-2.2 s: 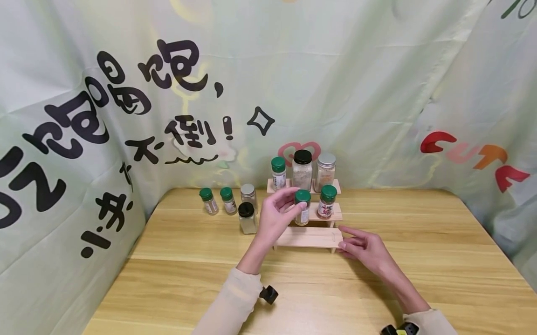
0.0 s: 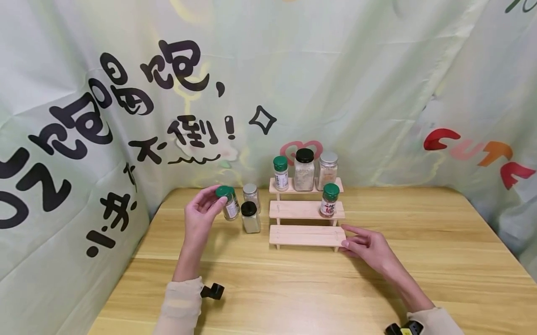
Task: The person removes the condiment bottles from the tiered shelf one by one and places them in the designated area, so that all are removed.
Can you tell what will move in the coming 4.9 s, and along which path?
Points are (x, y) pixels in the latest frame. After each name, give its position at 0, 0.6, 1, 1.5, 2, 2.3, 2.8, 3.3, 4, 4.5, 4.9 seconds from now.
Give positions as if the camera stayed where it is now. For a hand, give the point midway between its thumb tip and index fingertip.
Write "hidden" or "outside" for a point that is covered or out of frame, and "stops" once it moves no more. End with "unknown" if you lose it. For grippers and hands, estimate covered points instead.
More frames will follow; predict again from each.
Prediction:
green-capped spice bottle with white label: (228, 202) (226, 209) (228, 215) stops
left hand: (227, 194) (225, 202) (227, 207) (226, 210) (224, 202) (232, 201) (253, 203) (278, 201) (299, 199) (317, 197) (326, 196)

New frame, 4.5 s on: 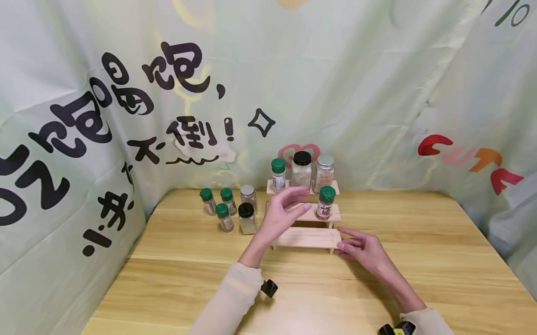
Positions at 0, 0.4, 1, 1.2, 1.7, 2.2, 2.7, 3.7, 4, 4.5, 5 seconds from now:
green-capped spice bottle with red label: (326, 203) (326, 203) (326, 202) (326, 203) (327, 203) (324, 208) (314, 215) (287, 219) (278, 220) (258, 213) (240, 205)
left hand: (314, 199) (323, 198) (332, 197) (334, 195) (335, 195) (331, 199) (320, 206) (290, 209) (281, 210) (258, 203) (238, 196)

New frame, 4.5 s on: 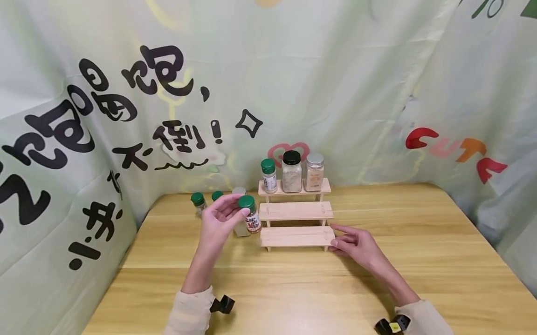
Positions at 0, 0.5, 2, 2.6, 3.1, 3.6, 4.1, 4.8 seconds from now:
green-capped spice bottle with red label: (250, 214) (230, 208) (193, 207) (192, 212) (194, 220) (195, 223) (193, 224) (189, 222)
left hand: (248, 205) (228, 199) (191, 197) (189, 203) (191, 211) (193, 217) (190, 217) (185, 200)

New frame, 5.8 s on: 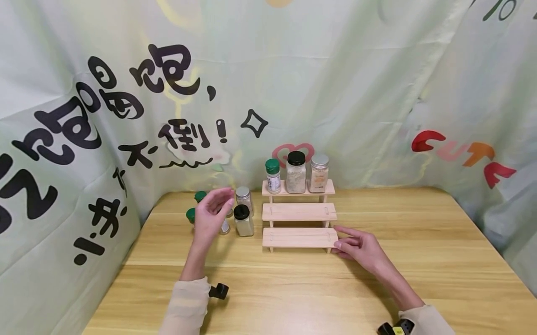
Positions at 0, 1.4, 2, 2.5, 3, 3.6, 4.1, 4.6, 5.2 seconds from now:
green-capped spice bottle with pale label: (274, 176) (274, 176) (273, 175) (273, 175) (273, 178) (267, 192) (261, 204) (257, 215) (251, 224)
left hand: (235, 196) (268, 170) (273, 166) (276, 166) (276, 168) (270, 181) (264, 195) (258, 207) (252, 216)

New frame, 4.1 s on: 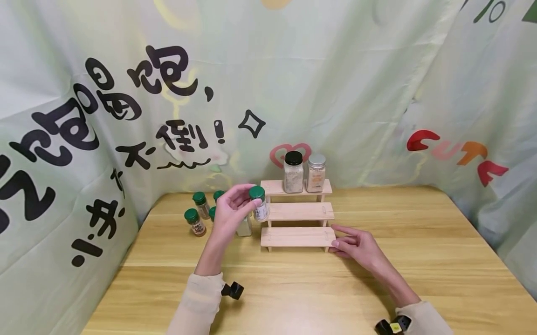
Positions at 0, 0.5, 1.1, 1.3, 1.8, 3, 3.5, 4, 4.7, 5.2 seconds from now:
green-capped spice bottle with pale label: (259, 204) (255, 214) (249, 223) (247, 227) (243, 233) (240, 239) stops
left hand: (262, 194) (256, 206) (250, 215) (249, 219) (245, 227) (241, 235) (241, 234) (240, 232) (241, 223) (246, 220)

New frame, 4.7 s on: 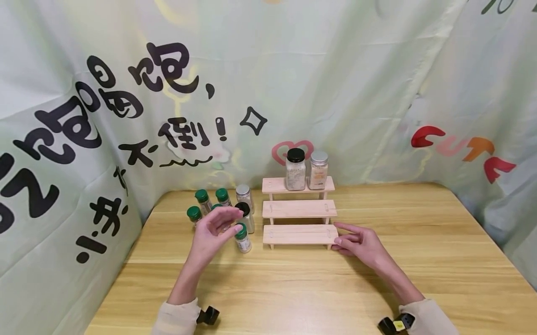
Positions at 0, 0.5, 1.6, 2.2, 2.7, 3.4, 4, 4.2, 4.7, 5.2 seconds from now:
left hand: (243, 221) (247, 217) (266, 201) (274, 181) (277, 166) (290, 157) (300, 155) (301, 155) (300, 155) (291, 158)

